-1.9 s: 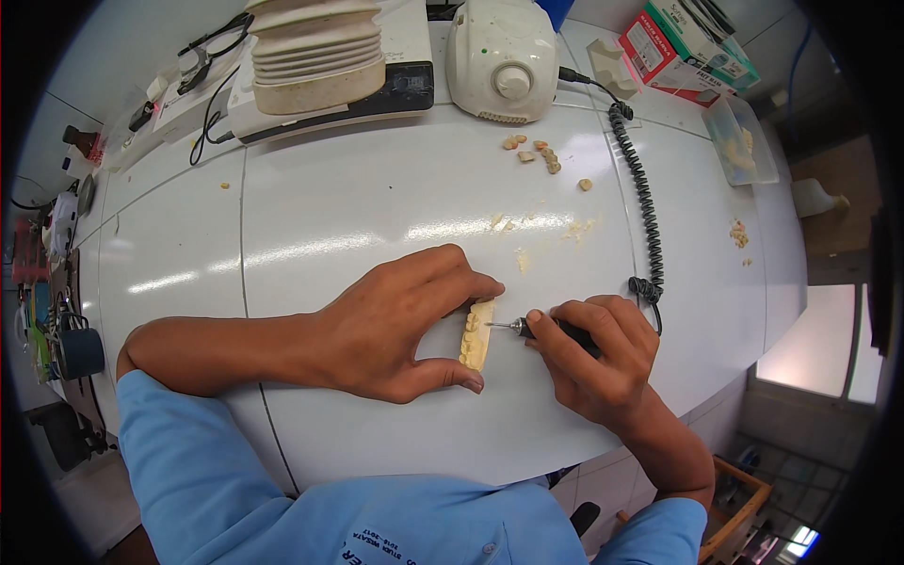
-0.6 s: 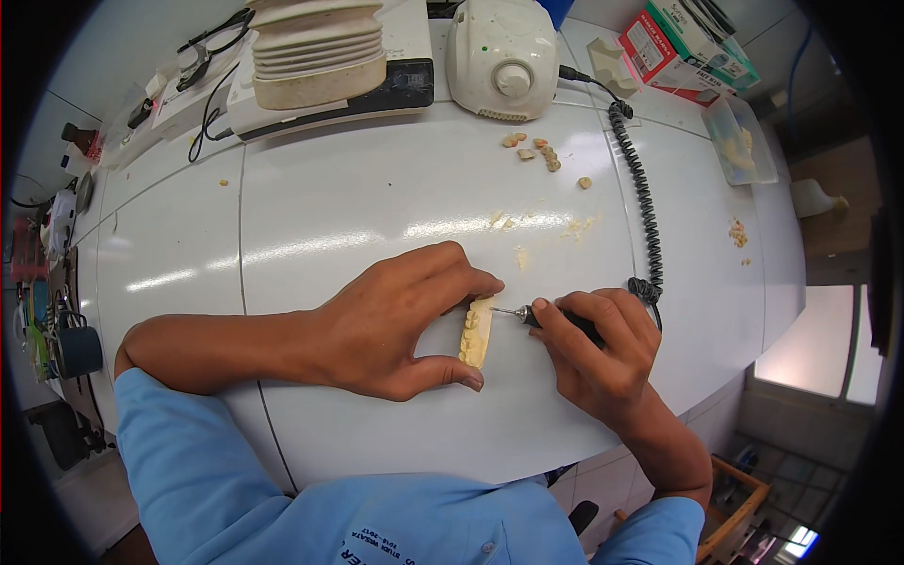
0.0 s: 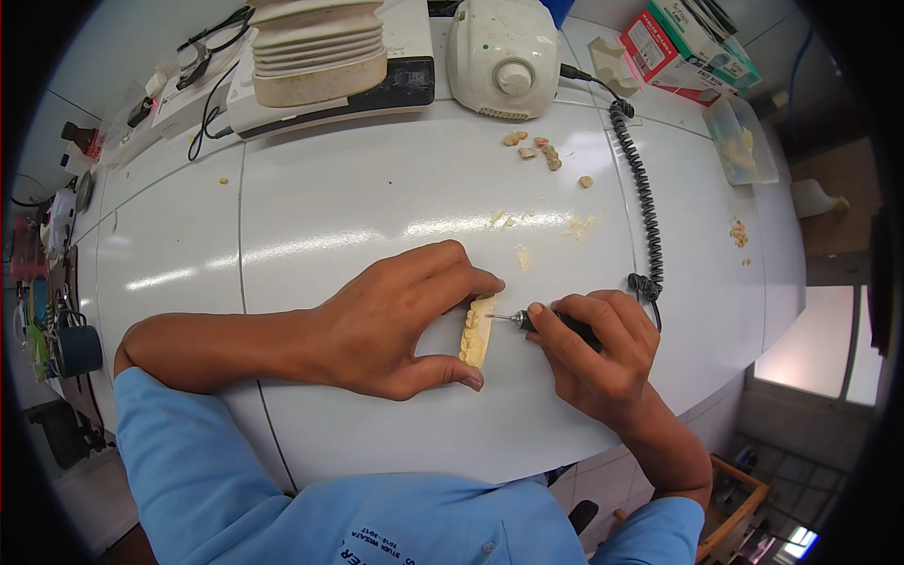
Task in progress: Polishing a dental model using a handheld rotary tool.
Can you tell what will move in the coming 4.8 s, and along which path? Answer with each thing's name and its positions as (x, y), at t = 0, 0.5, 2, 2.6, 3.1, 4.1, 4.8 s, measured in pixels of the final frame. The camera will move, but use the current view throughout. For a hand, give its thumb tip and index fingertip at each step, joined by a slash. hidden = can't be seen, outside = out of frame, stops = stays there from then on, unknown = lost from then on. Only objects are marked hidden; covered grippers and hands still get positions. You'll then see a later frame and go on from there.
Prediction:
left hand: (467, 389)/(497, 288) (465, 388)/(496, 289) (464, 389)/(497, 290) (464, 389)/(496, 290) (463, 390)/(496, 290) (465, 391)/(496, 289) (470, 389)/(463, 303)

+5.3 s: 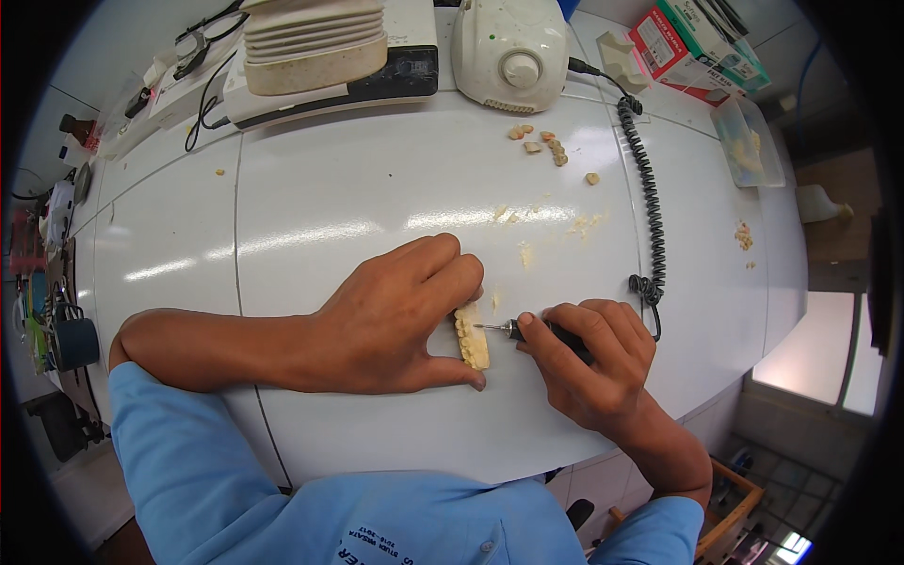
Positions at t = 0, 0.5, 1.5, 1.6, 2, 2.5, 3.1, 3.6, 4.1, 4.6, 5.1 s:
left hand: (467, 386)/(456, 303) (468, 386)/(461, 300) (467, 388)/(462, 298) (466, 388)/(463, 299) (465, 386)/(466, 296) (466, 387)/(465, 298) (468, 387)/(460, 298) (464, 389)/(481, 292) (462, 386)/(491, 292) stops

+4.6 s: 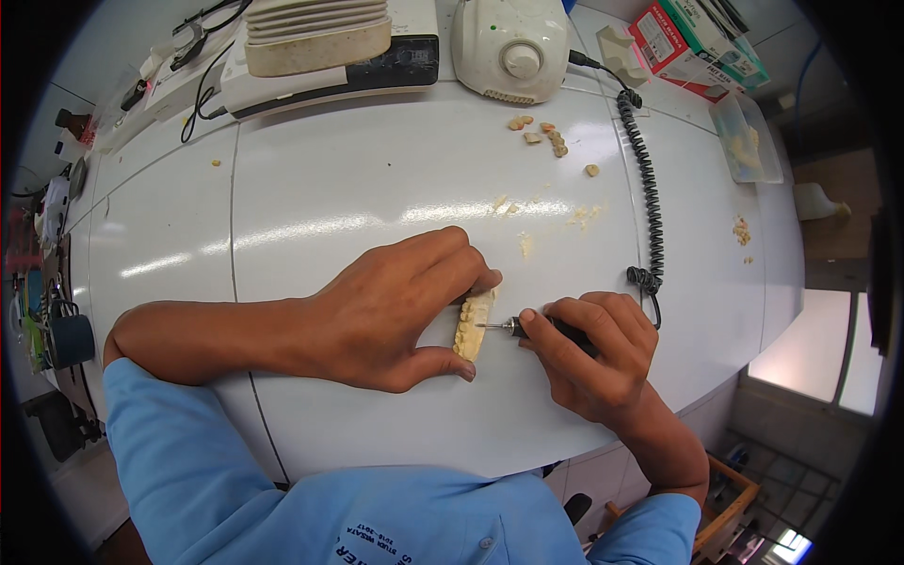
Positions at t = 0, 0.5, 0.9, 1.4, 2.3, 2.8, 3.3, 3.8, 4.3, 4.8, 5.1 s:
yellow plaster dental model: (472, 326) (473, 325) (473, 325) (472, 325) (474, 325) (474, 325) (472, 326) (472, 326) (473, 325) (463, 295) (433, 253)
black rotary tool handpiece: (551, 331) (557, 326) (555, 326) (550, 332) (556, 325) (553, 330) (551, 329) (554, 327) (553, 330) (601, 271) (597, 266)
left hand: (460, 380)/(491, 283) (460, 378)/(488, 283) (461, 379)/(486, 282) (459, 377)/(487, 282) (459, 378)/(487, 283) (460, 379)/(489, 282) (460, 379)/(487, 282) (460, 378)/(488, 283) (460, 379)/(487, 282) (449, 333)/(502, 251) (419, 301)/(478, 215)
right hand: (532, 334)/(526, 311) (535, 335)/(526, 312) (534, 335)/(525, 313) (535, 335)/(524, 313) (534, 335)/(527, 312) (534, 333)/(525, 313) (535, 335)/(523, 313) (534, 334)/(525, 313) (535, 333)/(527, 312) (580, 273)/(595, 249) (578, 269)/(593, 249)

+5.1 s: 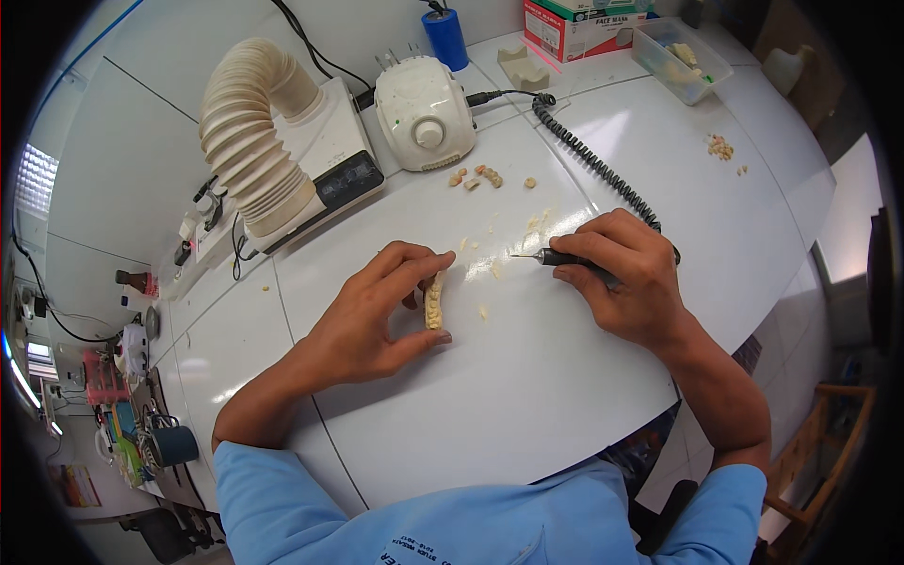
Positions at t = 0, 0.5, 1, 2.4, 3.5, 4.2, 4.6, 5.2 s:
yellow plaster dental model: (434, 304) (414, 306) (433, 312) (487, 355) stops
black rotary tool handpiece: (573, 258) (573, 263) (570, 261) (558, 315) stops
left hand: (439, 344)/(454, 262) (422, 339)/(428, 265) (438, 360)/(442, 276) (489, 399)/(486, 319) stops
right hand: (560, 268)/(560, 246) (557, 270)/(558, 250) (556, 272)/(558, 252) (541, 334)/(523, 308) stops

